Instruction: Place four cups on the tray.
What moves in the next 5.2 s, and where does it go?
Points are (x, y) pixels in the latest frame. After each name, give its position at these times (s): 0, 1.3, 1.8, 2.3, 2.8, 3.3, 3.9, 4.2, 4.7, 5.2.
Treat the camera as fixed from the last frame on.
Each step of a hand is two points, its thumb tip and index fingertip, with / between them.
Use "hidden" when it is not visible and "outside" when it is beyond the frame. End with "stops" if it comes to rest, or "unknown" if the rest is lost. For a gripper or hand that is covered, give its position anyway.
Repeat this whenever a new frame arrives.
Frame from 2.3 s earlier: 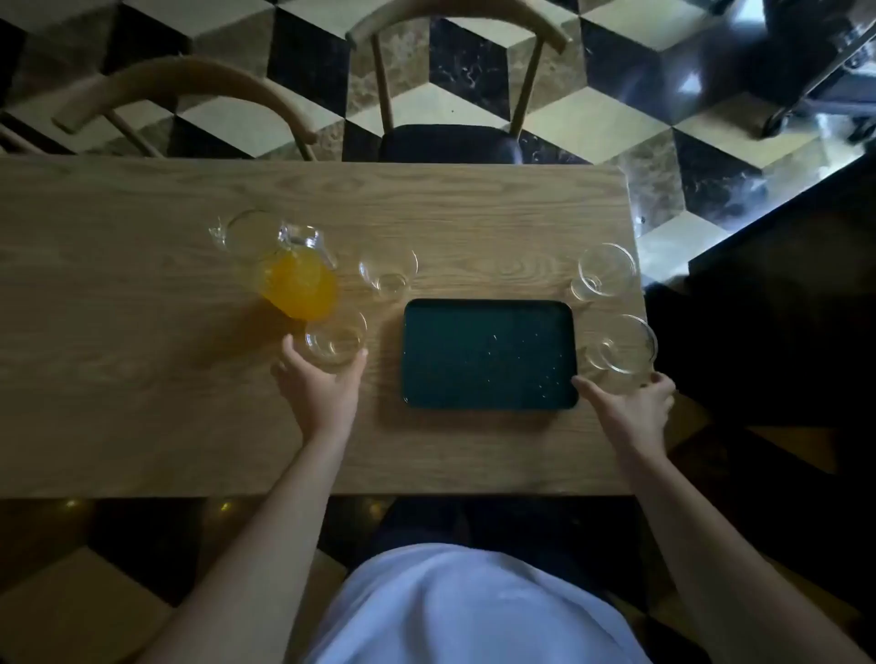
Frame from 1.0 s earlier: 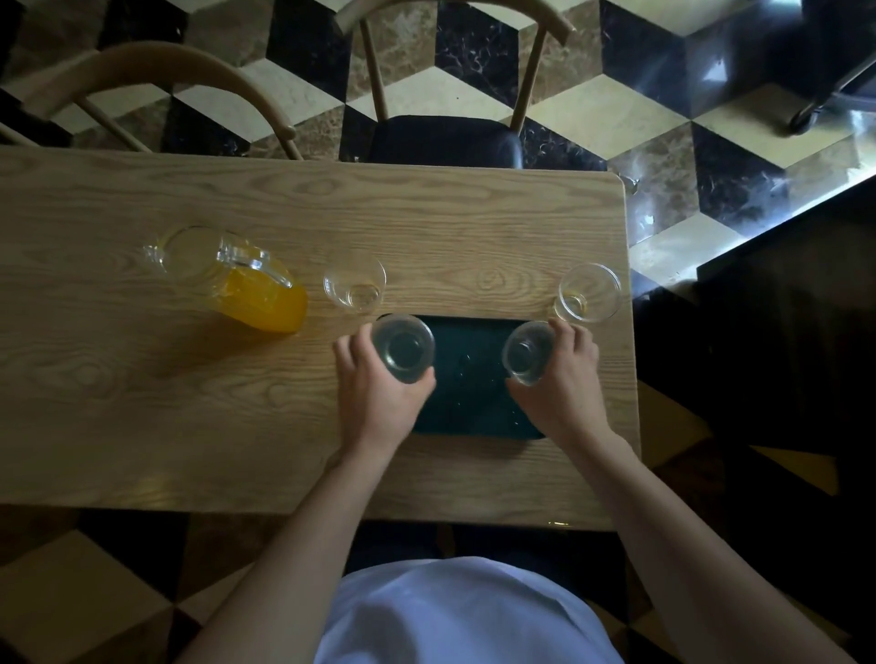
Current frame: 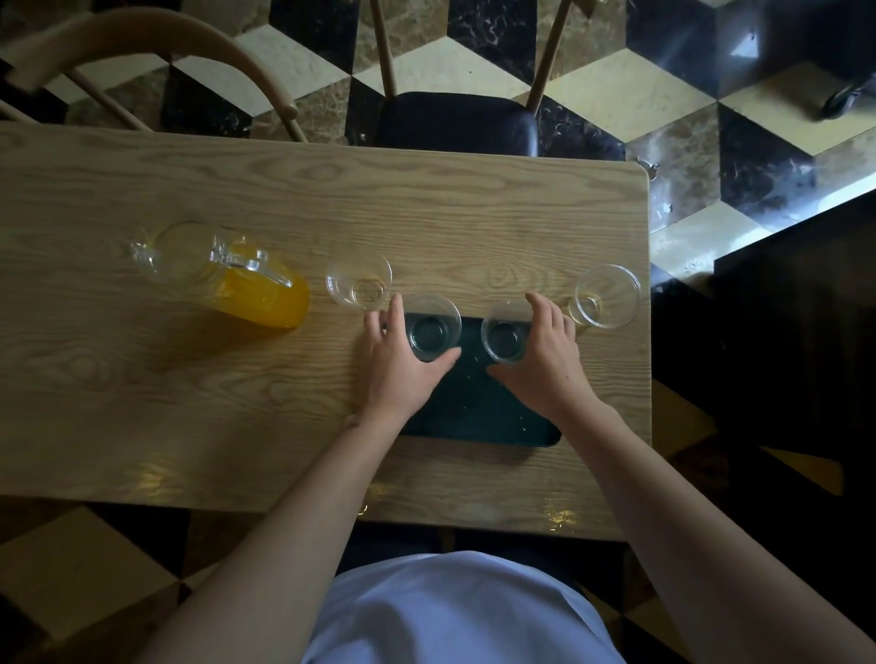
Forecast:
clear plastic cup: (360, 281) (359, 273) (368, 379) (441, 410) (437, 402) (435, 410) (435, 410) (435, 410) (432, 407) (425, 408)
clear plastic cup: (604, 298) (602, 294) (587, 396) (521, 413) stops
left hand: (456, 345)/(395, 294) (389, 291)/(320, 247) (406, 394)/(326, 361) (465, 444)/(411, 379) (463, 438)/(406, 368) (375, 395)/(362, 373) (384, 399)/(371, 386) (460, 431)/(401, 364) (457, 442)/(410, 364) (453, 439)/(401, 367)
right hand: (488, 366)/(533, 292) (576, 309)/(634, 264) (555, 408)/(616, 366) (496, 445)/(536, 382) (491, 445)/(531, 377) (571, 403)/(585, 389) (568, 406)/(558, 394) (513, 426)/(562, 376) (493, 450)/(535, 375) (490, 451)/(532, 375)

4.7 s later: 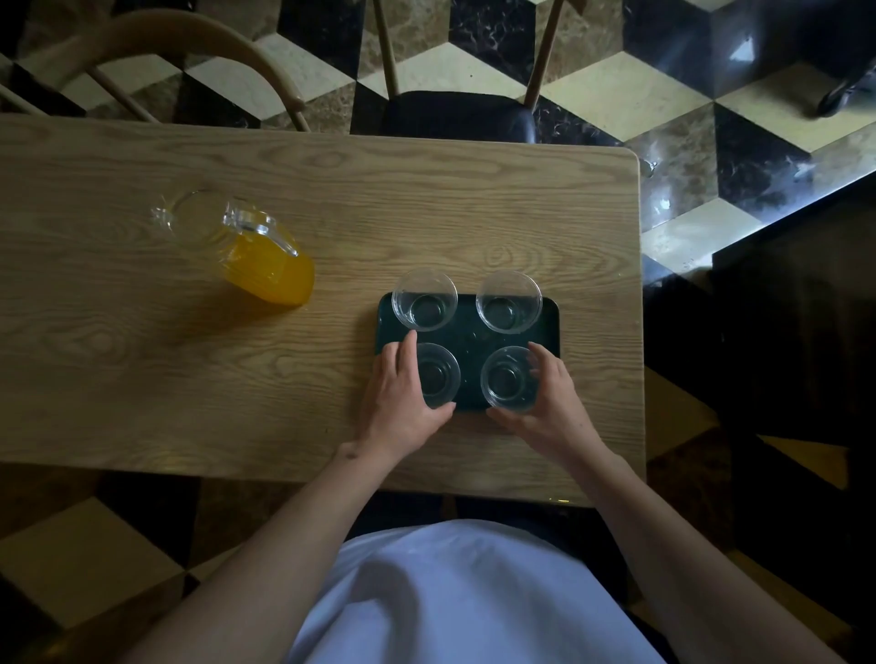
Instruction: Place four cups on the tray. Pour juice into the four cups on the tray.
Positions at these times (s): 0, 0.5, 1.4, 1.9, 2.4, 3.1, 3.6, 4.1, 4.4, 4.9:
ribbed glass pitcher: (246, 252) (246, 252) (246, 252) (222, 263) (224, 309) (581, 475) (600, 491) (602, 494) (604, 493) (603, 482)
left hand: (454, 406)/(409, 333) (449, 403)/(400, 335) (167, 265)/(190, 248) (148, 256)/(173, 252) (130, 299)/(182, 286) (493, 488)/(527, 423) (497, 453)/(552, 447) (494, 445)/(549, 449) (495, 438)/(547, 444) (503, 430)/(551, 443)
right hand: (488, 412)/(528, 343) (485, 413)/(526, 344) (269, 241)/(284, 207) (199, 236)/(207, 231) (124, 262)/(166, 281) (712, 547)/(695, 488) (633, 479)/(630, 470) (595, 448)/(603, 457) (580, 435)/(612, 464) (568, 413)/(598, 438)

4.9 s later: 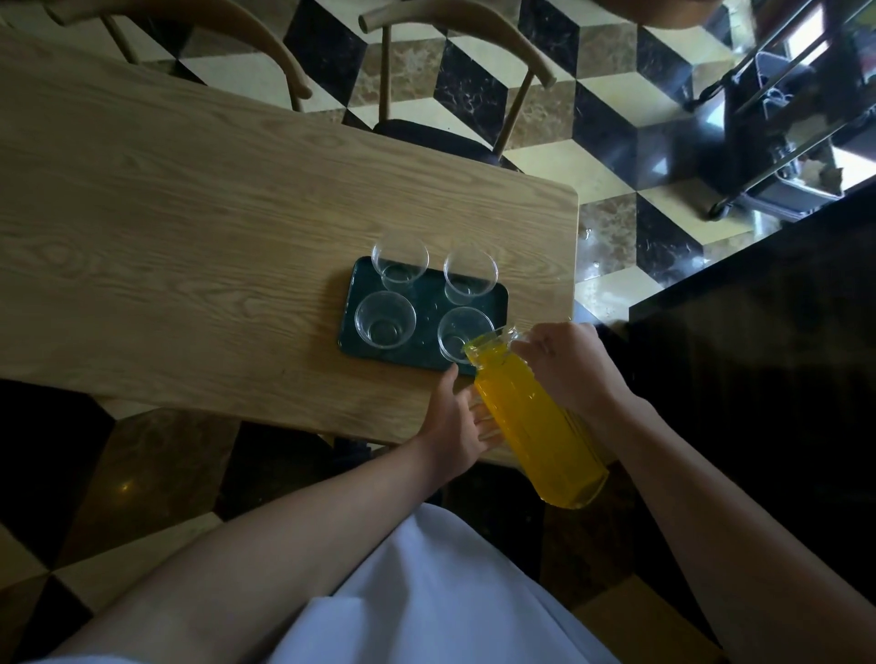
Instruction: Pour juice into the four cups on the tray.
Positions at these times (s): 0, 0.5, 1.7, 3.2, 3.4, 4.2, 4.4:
ribbed glass pitcher: (534, 420) (538, 415) (535, 412) (549, 322) (551, 310) stops
left hand: (457, 365)/(495, 383) (458, 364)/(494, 380) (464, 381)/(488, 379) (485, 310)/(499, 309) (480, 297)/(498, 302) (490, 300)/(499, 305) (486, 302)/(499, 307)
right hand: (514, 339)/(535, 364) (511, 332)/(533, 355) (502, 329)/(524, 351) (538, 263)/(544, 271) (532, 249)/(545, 257) (516, 247)/(546, 254) (512, 251)/(540, 259)

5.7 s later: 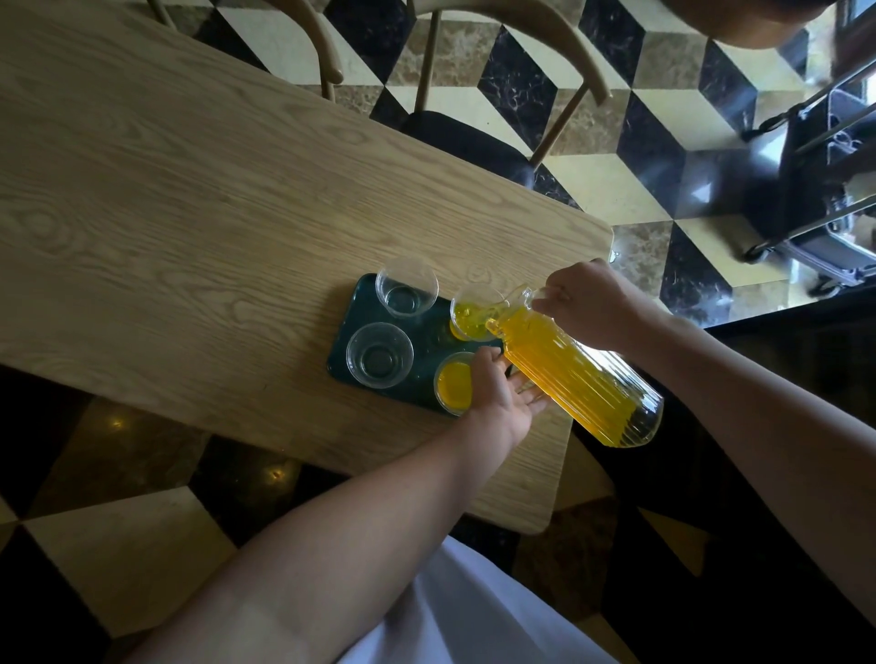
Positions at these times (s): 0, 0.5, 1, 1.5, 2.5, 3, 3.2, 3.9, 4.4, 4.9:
ribbed glass pitcher: (575, 371) (575, 374) (574, 375) (562, 372) (523, 363) (505, 345) (501, 343) (494, 340) (493, 338) (502, 338)
left hand: (503, 351)/(523, 349) (502, 352)/(519, 351) (503, 353)/(520, 349) (489, 348)/(506, 344) (432, 331)/(453, 332) (410, 322)/(440, 331) (407, 321)/(444, 325) (407, 322)/(443, 324) (407, 326)/(441, 325) (415, 328)/(449, 326)
right hand: (533, 299)/(563, 313) (531, 297)/(565, 315) (528, 299)/(559, 315) (531, 290)/(563, 313) (483, 280)/(520, 303) (456, 270)/(487, 286) (450, 267)/(479, 283) (437, 266)/(470, 274) (436, 260)/(464, 267) (444, 262)/(475, 267)

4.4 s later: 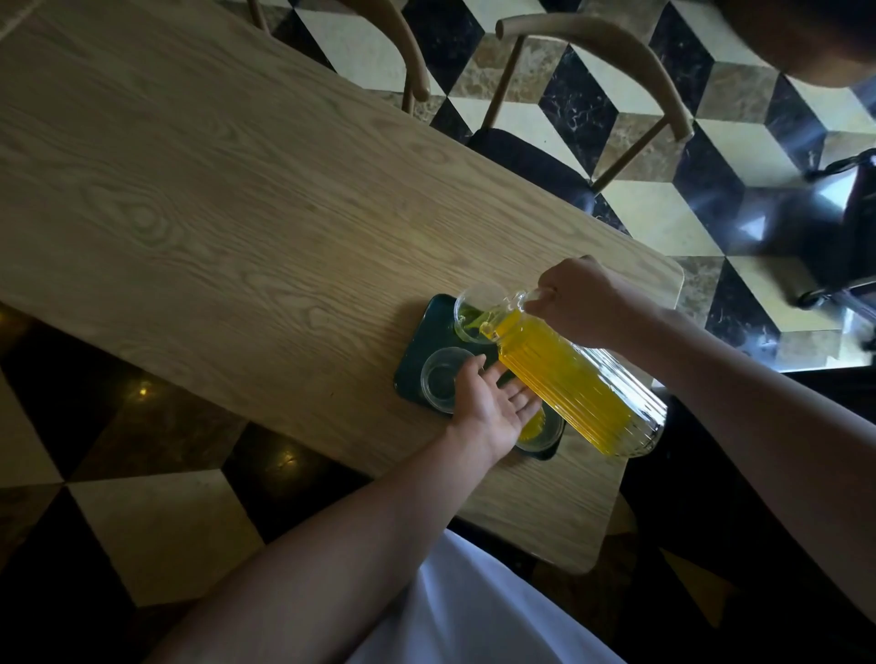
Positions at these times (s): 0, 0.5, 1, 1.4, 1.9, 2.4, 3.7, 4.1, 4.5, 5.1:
ribbed glass pitcher: (576, 381) (585, 382) (590, 385) (590, 387) (571, 382) (556, 403) (544, 466) stops
left hand: (485, 356)/(515, 357) (493, 359)/(523, 360) (499, 365)/(527, 362) (497, 367)/(524, 365) (483, 354)/(505, 354) (481, 382)/(500, 376) (453, 441)/(486, 434) (453, 443)/(487, 434) (448, 441)/(484, 431) (447, 438)/(480, 434)
right hand: (527, 298)/(561, 310) (536, 300)/(570, 311) (534, 301)/(567, 313) (533, 301)/(566, 315) (547, 291)/(569, 314) (553, 319)/(572, 346) (503, 381)/(516, 401) (498, 377)/(511, 383) (487, 371)/(504, 370) (483, 369)/(496, 356)

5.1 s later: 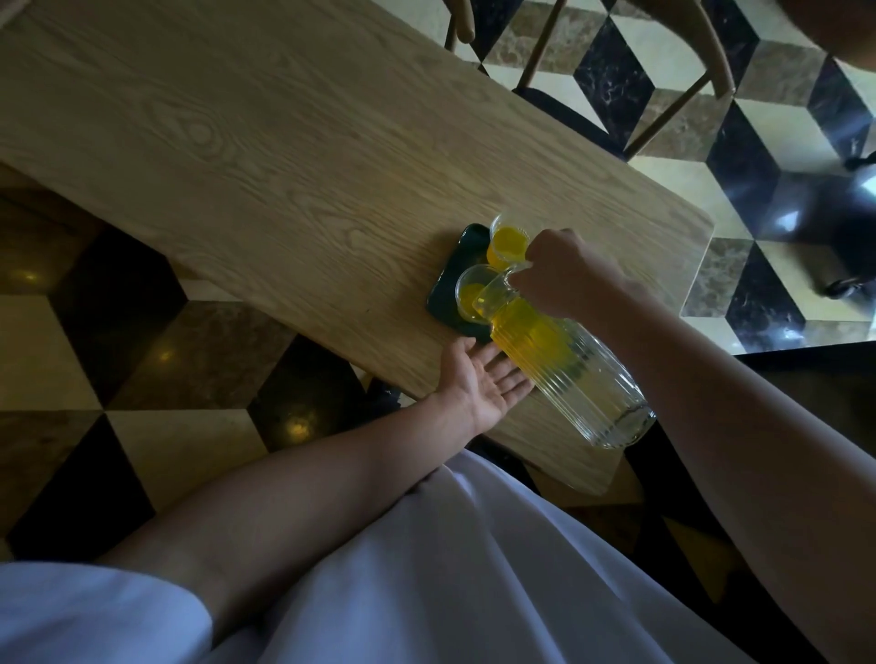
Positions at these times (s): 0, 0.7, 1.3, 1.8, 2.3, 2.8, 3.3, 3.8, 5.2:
ribbed glass pitcher: (567, 364) (571, 362) (574, 362) (569, 346) (571, 343) (567, 340) (585, 338) (435, 223) (381, 78)
left hand: (479, 339)/(509, 344) (485, 337)/(515, 342) (486, 336)/(518, 345) (486, 332)/(521, 340) (489, 339)/(520, 343) (503, 348)/(535, 340) (492, 337)/(517, 331) (388, 174)/(395, 192) (333, 125)/(346, 77)
right hand: (519, 269)/(532, 262) (522, 274)/(533, 276) (521, 270)/(531, 278) (513, 249)/(523, 264) (513, 243)/(516, 260) (499, 241)/(507, 248) (523, 231)/(538, 239) (497, 109)/(493, 151) (426, 88)/(424, 81)

